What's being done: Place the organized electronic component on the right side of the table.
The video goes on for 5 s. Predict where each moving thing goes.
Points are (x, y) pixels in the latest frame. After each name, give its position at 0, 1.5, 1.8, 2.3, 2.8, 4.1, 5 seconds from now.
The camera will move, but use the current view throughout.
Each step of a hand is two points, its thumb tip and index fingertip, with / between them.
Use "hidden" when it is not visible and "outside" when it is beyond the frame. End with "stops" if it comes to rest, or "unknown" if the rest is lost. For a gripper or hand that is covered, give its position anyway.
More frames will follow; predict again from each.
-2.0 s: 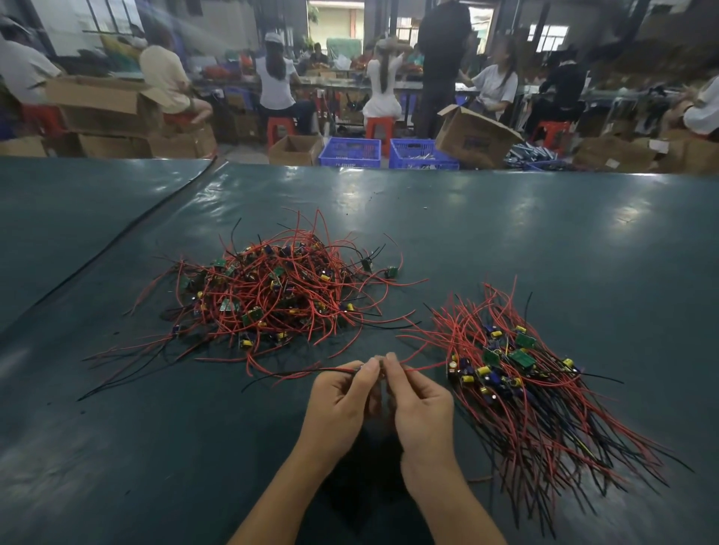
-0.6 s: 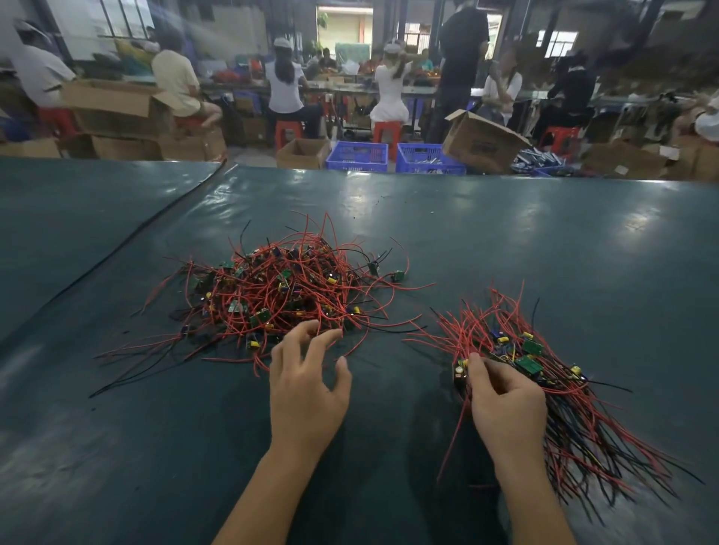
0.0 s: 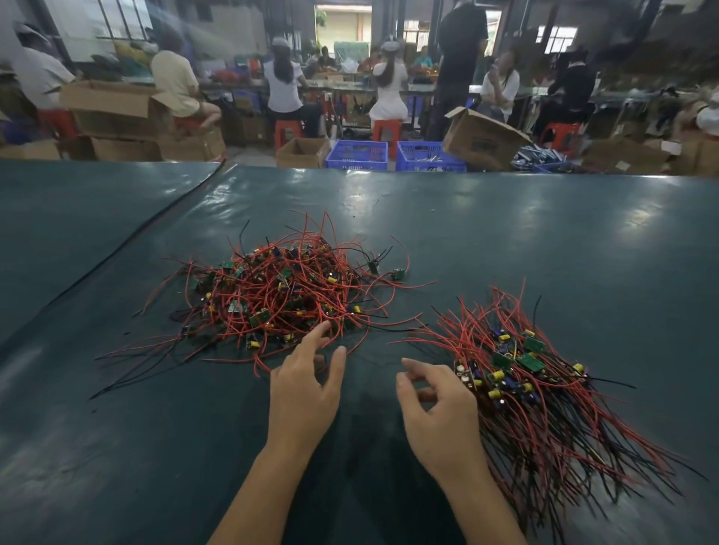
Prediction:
small circuit board with red and black wires: hidden (373, 360) (393, 367) (395, 363) (405, 366) (381, 376) (338, 350)
left hand: (343, 349)/(332, 320) (364, 346)/(385, 353) (385, 359)/(393, 353) (387, 361)/(389, 348) (408, 375)/(395, 370) (390, 359)/(396, 387) (336, 334)/(339, 335)
right hand: (399, 375)/(398, 361) (425, 353)/(405, 351) (424, 344)/(399, 368) (405, 356)/(390, 347) (416, 349)/(402, 363) (429, 344)/(411, 350) (388, 390)/(385, 360)

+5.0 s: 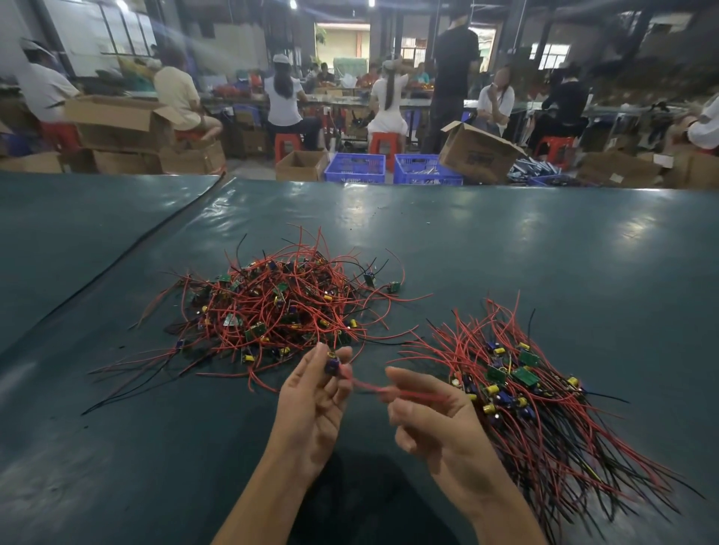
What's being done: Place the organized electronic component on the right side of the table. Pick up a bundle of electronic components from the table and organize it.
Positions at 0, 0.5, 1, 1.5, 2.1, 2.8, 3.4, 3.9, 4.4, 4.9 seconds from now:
small circuit board with red and black wires: (333, 366) (370, 413) (375, 390) (367, 387) (374, 398) (461, 389) (442, 422) (442, 422) hidden hidden
small circuit board with red and black wires: hidden hidden hidden hidden hidden hidden hidden (262, 346) (369, 392) (368, 389)
left hand: (330, 350)/(333, 350) (397, 385)/(393, 352) (384, 373)/(389, 401) (394, 385)/(387, 406) (405, 396)/(385, 410) (392, 402)/(403, 386) (267, 361)/(261, 332) (277, 343)/(270, 334) (379, 398)/(384, 371) (366, 379)/(369, 383)
right hand: (382, 407)/(379, 377) (383, 386)/(369, 391) (393, 378)/(371, 378) (425, 361)/(407, 368) (416, 364)/(409, 374) (432, 375)/(440, 367) (351, 419)/(351, 406) (358, 409)/(355, 400) (388, 376)/(364, 382) (412, 370)/(398, 376)

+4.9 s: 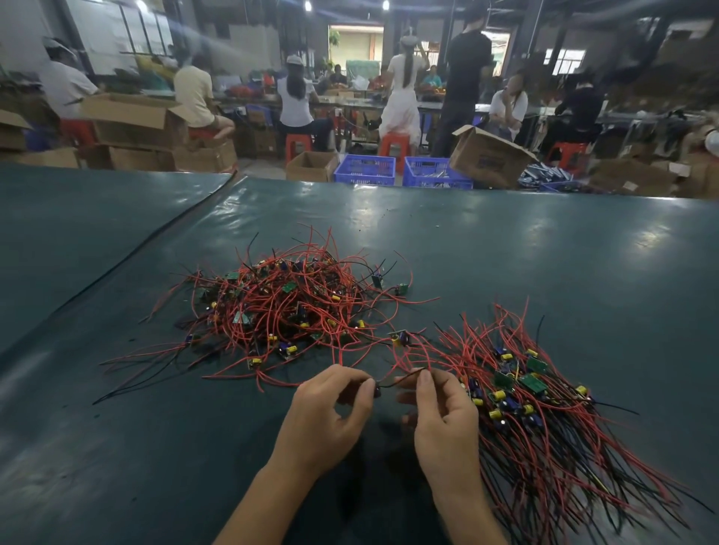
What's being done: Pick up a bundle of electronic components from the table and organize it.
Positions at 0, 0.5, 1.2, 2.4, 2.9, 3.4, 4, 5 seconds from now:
small circuit board with red and black wires: (374, 390) (343, 387) (362, 400) (318, 370) (360, 386) (375, 370) (369, 400) (382, 408)
left hand: (372, 380)/(375, 384) (359, 385)/(354, 387) (333, 344)/(377, 363) (308, 353)/(297, 305) (351, 371)/(337, 316) (361, 375)/(355, 340) (369, 373)/(371, 365) (399, 400)/(384, 426)
right hand: (419, 373)/(404, 379) (437, 372)/(422, 372) (383, 389)/(364, 395) (415, 374)/(398, 379) (375, 393)/(369, 392) (400, 394)/(399, 364) (377, 382)/(376, 390) (396, 381)/(376, 401)

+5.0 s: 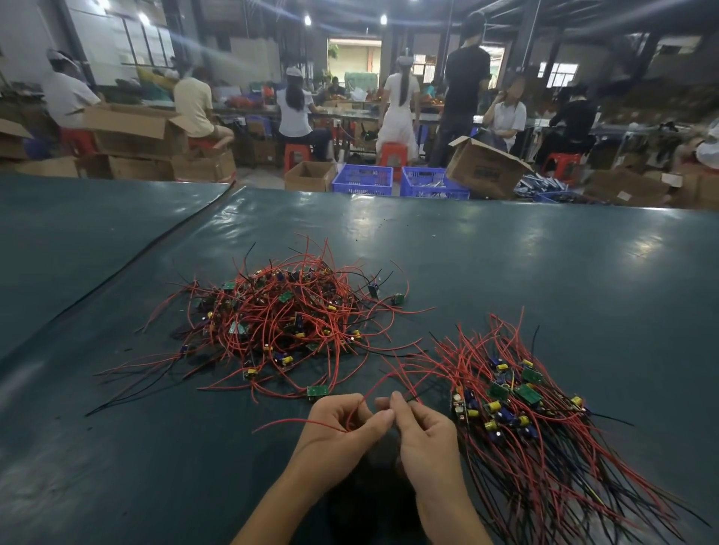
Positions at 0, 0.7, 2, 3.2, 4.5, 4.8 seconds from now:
small circuit board with red and black wires: (376, 420) (378, 414) (347, 383) (376, 399) (368, 393) (387, 393)
left hand: (394, 412)/(378, 438) (391, 402)/(372, 432) (347, 369)/(351, 393) (375, 380)/(399, 419) (365, 375)/(380, 423) (361, 373)/(381, 419)
right hand: (391, 392)/(371, 412) (387, 388)/(370, 398) (454, 370)/(432, 380) (387, 389)/(372, 395) (418, 375)/(394, 404) (399, 381)/(386, 386)

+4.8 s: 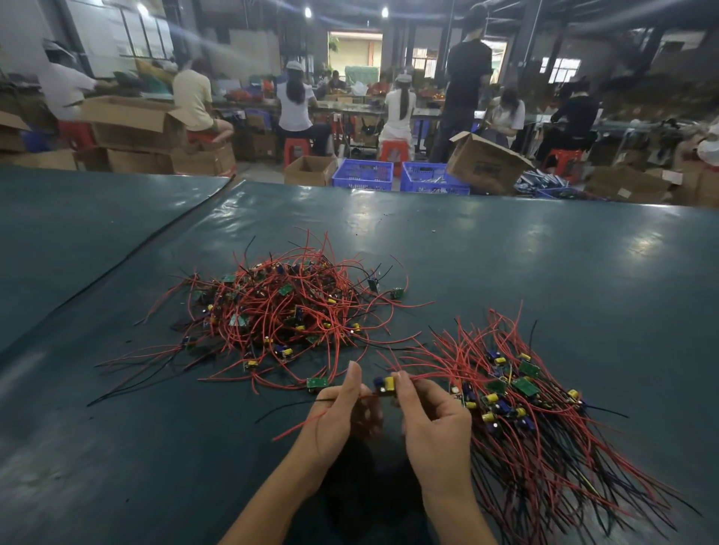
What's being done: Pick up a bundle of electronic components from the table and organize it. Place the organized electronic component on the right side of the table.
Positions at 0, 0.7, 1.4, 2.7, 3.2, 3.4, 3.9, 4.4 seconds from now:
small circuit board with red and black wires: (385, 384) (471, 366) (496, 359) hidden hidden hidden hidden hidden
green circuit board with red and black wires: (317, 383) (321, 385) (327, 361) (381, 393) (387, 382) (381, 375) (385, 377) (330, 349)
left hand: (359, 364)/(379, 409) (332, 390)/(331, 368) (335, 365)/(337, 349) (370, 381)/(364, 416) (376, 376)/(377, 388) (370, 372)/(370, 379) (382, 377)/(379, 375) (320, 346)/(337, 351)
right hand: (397, 372)/(385, 377) (482, 368)/(474, 372) (500, 357)/(488, 365) (391, 384)/(381, 387) (407, 374)/(408, 381) (445, 366)/(450, 373) (414, 369)/(398, 373) (482, 379)/(405, 353)

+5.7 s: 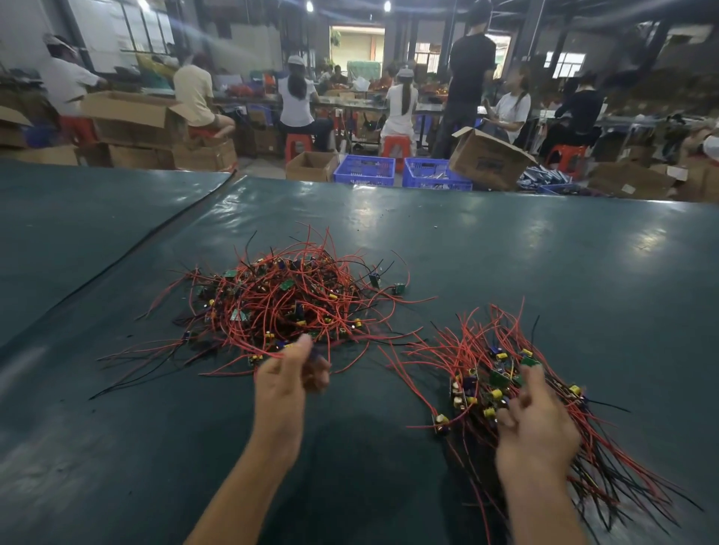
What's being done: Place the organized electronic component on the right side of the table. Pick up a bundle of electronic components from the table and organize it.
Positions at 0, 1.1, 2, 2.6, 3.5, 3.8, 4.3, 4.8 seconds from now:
green circuit board with red and black wires: (313, 362) (373, 382) (422, 382) (455, 382) hidden hidden hidden hidden
small circuit board with yellow part and wires: (256, 358) (256, 358) (256, 358) (378, 403) (373, 363) (369, 366) (372, 377) (370, 383)
left hand: (313, 337)/(333, 366) (370, 364)/(390, 396) (325, 372)/(329, 366) (394, 392)/(399, 385) (347, 353)/(380, 405) (356, 362)/(366, 359) (375, 361)/(379, 377) (374, 368)/(381, 406)
right hand: (526, 364)/(515, 370) (440, 357)/(414, 359) (451, 371)/(462, 361) (364, 413)/(352, 396) (424, 366)/(413, 359) (427, 364)/(413, 360) (379, 380)/(365, 376) (436, 368)/(433, 363)

